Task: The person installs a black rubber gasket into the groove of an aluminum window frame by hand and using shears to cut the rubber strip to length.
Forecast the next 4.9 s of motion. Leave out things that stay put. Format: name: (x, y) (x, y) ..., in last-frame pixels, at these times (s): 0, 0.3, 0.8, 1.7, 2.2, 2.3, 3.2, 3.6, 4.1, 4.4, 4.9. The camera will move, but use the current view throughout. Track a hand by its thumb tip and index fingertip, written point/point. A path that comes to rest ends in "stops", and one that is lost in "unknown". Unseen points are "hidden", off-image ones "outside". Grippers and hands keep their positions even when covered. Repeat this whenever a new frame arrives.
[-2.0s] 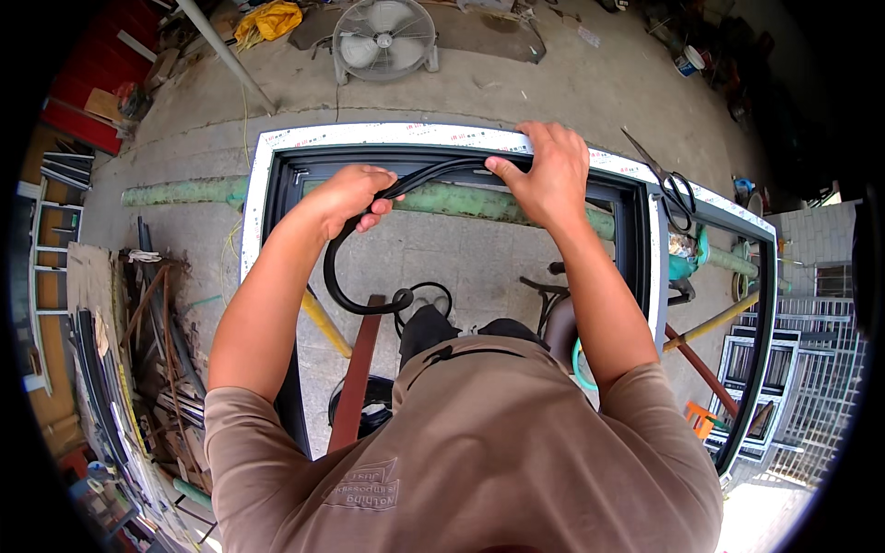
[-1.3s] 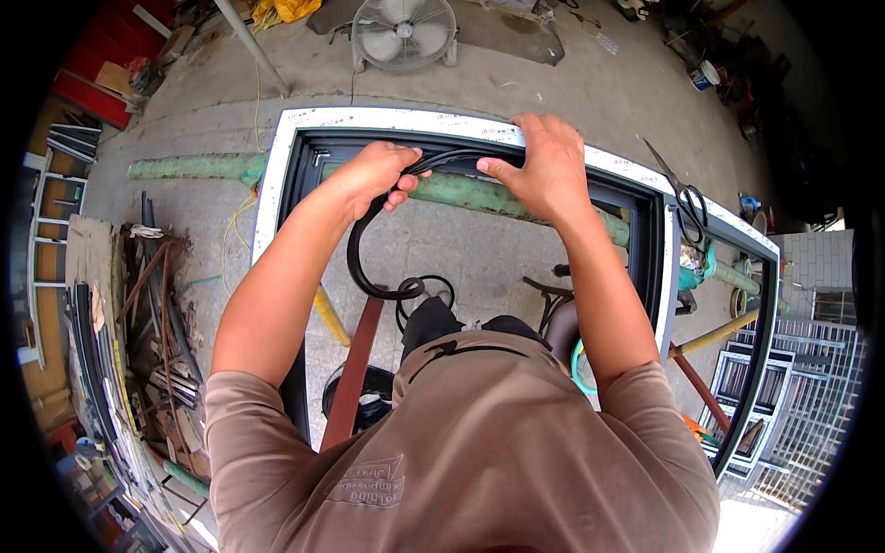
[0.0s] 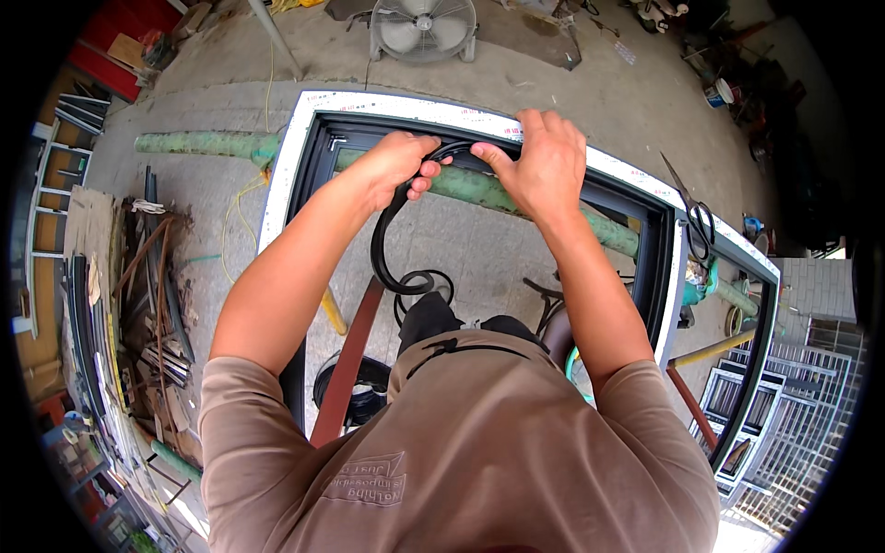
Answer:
black rubber gasket strip: (398, 196) (398, 197) (394, 196) (398, 203) (401, 199) (407, 200) (417, 224) (389, 192) (403, 151) (417, 142) (430, 138)
left hand: (440, 142)/(446, 163) (441, 142)/(446, 162) (438, 139)/(440, 161) (442, 142)/(444, 162) (439, 144)/(444, 166) (439, 141)/(443, 168) (411, 249)/(422, 245) (384, 222)/(375, 195) (397, 168)/(376, 171) (402, 152)/(382, 168) (409, 149)/(393, 170)
right hand: (483, 153)/(520, 122) (499, 159)/(519, 117) (537, 171)/(540, 120) (464, 162)/(483, 106) (461, 156)/(477, 108) (462, 156)/(478, 108) (462, 152)/(483, 104) (462, 154)/(483, 104) (468, 160)/(484, 105) (473, 146)/(489, 107) (467, 142)/(495, 111)

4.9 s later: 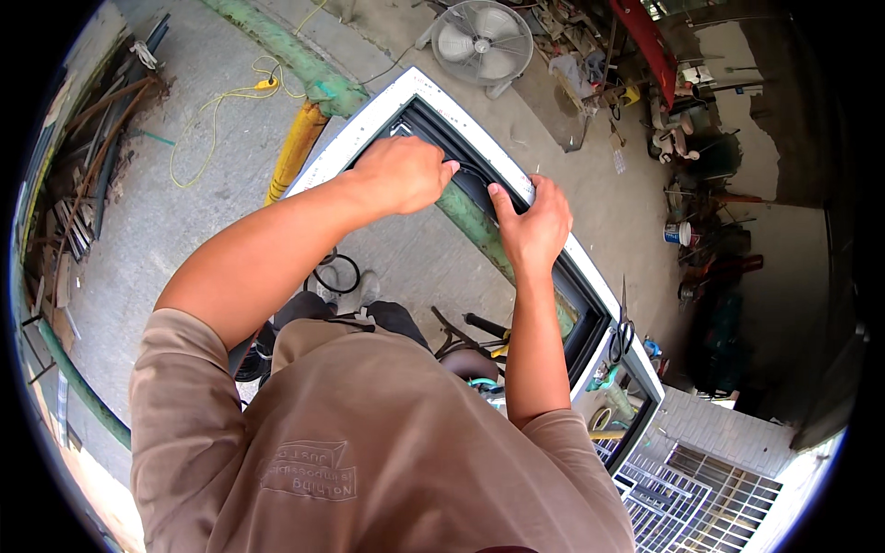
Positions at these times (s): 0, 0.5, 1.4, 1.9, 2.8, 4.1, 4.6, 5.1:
black rubber gasket strip: (470, 170) (472, 171) (475, 172) (473, 167) (468, 164) (456, 151) (405, 191) (408, 155)
left hand: (452, 170)/(421, 176) (456, 170)/(424, 180) (462, 162)/(432, 174) (461, 161)/(431, 174) (460, 158)/(432, 170) (454, 157)/(427, 157) (401, 218)/(392, 186) (398, 179)/(388, 163)
right hand: (495, 191)/(530, 181) (490, 195)/(529, 174) (500, 202)/(530, 165) (489, 176)/(524, 168) (470, 177)/(509, 147) (462, 169)/(484, 118) (452, 173)/(477, 119) (445, 170)/(476, 116)

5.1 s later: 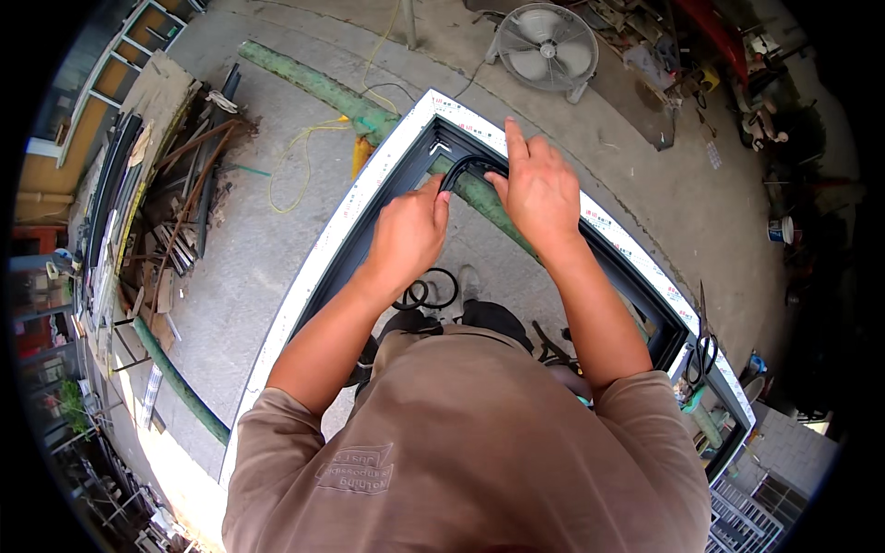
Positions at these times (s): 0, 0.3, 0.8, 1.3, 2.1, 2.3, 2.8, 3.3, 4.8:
black rubber gasket strip: (454, 171) (449, 156) (454, 155) (456, 161) (459, 160) (459, 157) (461, 154) (454, 158) (448, 158)
left hand: (444, 195)/(438, 181) (445, 171)/(436, 163) (449, 172)/(441, 158) (452, 183)/(443, 166) (455, 177)/(447, 160) (454, 173)/(447, 161) (458, 167)/(451, 155) (450, 167)/(441, 154) (447, 170)/(440, 158)
right hand: (494, 181)/(513, 124) (486, 183)/(513, 124) (485, 181)/(516, 126) (490, 178)/(516, 126) (494, 176)/(517, 140) (495, 175)/(520, 138) (484, 168)/(513, 137) outside outside

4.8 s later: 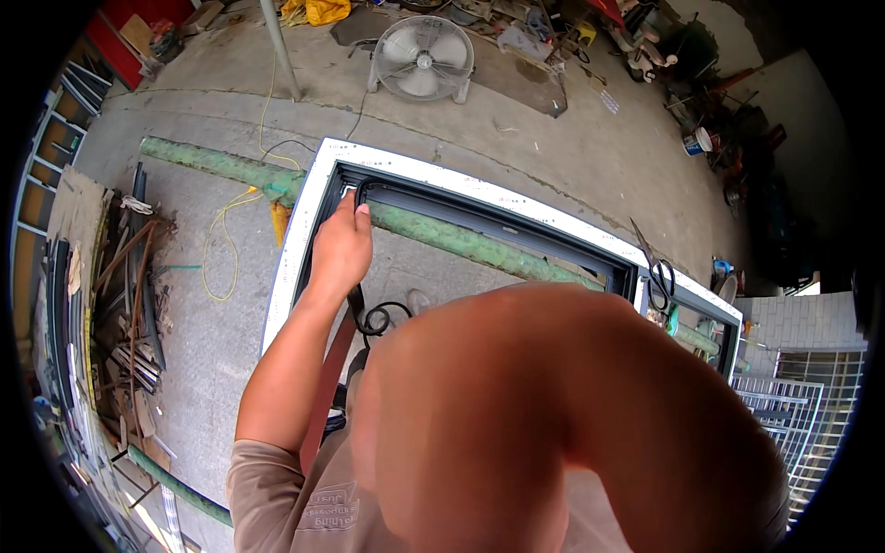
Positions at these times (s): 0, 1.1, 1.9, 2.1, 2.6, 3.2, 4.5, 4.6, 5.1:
black rubber gasket strip: (359, 196) (358, 196) (368, 188) (368, 190) (370, 177) (367, 192) (338, 192) (338, 192) (344, 206)
left hand: (362, 207)/(352, 199) (359, 206)/(346, 193) (368, 198)/(360, 191) (366, 193)/(358, 188) (368, 183)/(362, 181) (375, 208)/(358, 191) (344, 192)/(353, 225) (344, 195)/(342, 226) (352, 220)/(334, 204)
right hand: (673, 533)/outside outside/(271, 502) (398, 191)/(405, 151) (395, 196)/(402, 144) (385, 183)/(398, 142) (390, 183)/(397, 139) (372, 193)/(381, 149) stops

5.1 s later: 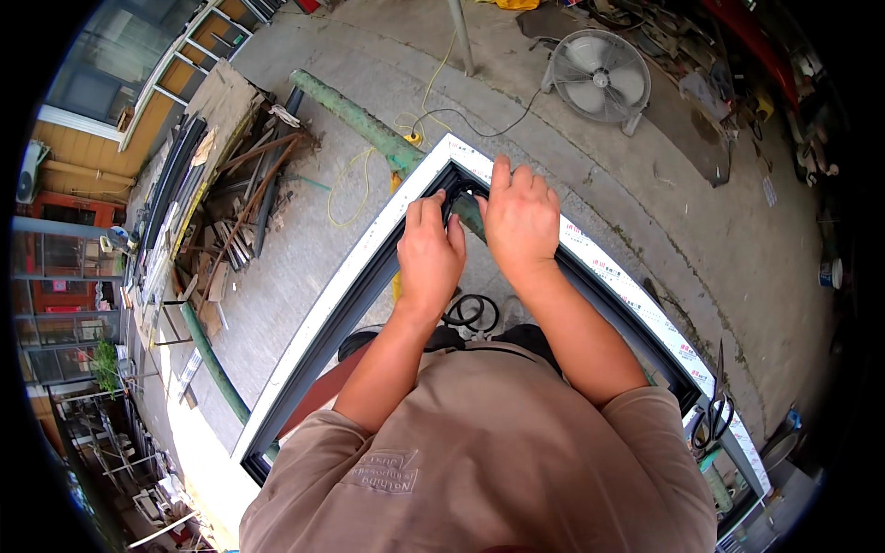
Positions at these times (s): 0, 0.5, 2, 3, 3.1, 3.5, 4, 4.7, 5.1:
black rubber gasket strip: (451, 202) (450, 186) (448, 180) (443, 206) (446, 209) (452, 219) (457, 209) (449, 205) (447, 206)
left hand: (453, 218)/(442, 197) (452, 194)/(439, 190) (449, 188)/(437, 184) (447, 213)/(432, 208) (450, 220)/(436, 215) (451, 230)/(439, 222) (448, 224)/(440, 214) (443, 217)/(434, 209) (441, 219)/(431, 211)
right hand: (485, 203)/(504, 163) (487, 203)/(506, 170) (484, 200)/(503, 165) (480, 203)/(498, 158) (481, 204)/(500, 157) (570, 216)/(601, 180) (728, 410)/(745, 406) (711, 419)/(727, 408) (701, 426)/(715, 416)

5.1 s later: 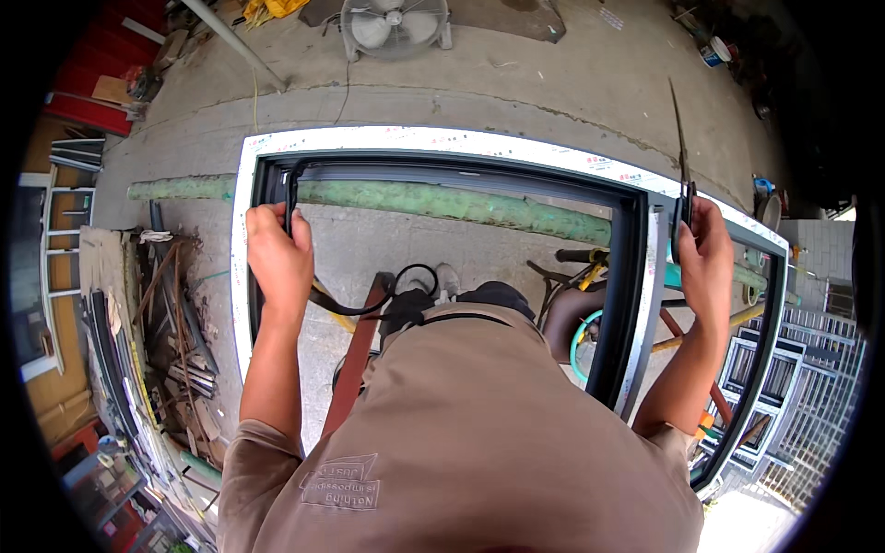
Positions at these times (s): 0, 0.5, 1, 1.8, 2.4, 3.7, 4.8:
black rubber gasket strip: (290, 200) (298, 204) (301, 205) (303, 204) (301, 202) (305, 226) (322, 214)
black-handled shears: (684, 187) (387, 272) (367, 277) (366, 281) (365, 277) (423, 250) (401, 212)
left hand: (292, 215)/(280, 214) (303, 214)/(290, 212) (309, 221)/(291, 214) (300, 225)/(292, 215) (298, 223)/(293, 214) (307, 241)/(302, 208) (314, 246)/(320, 207)
right hand: (674, 226)/(680, 207) (374, 291)/(404, 303) (350, 289)/(390, 307) (347, 295)/(377, 308) (348, 295)/(383, 301) (413, 265)/(469, 268) (402, 230)/(465, 214)

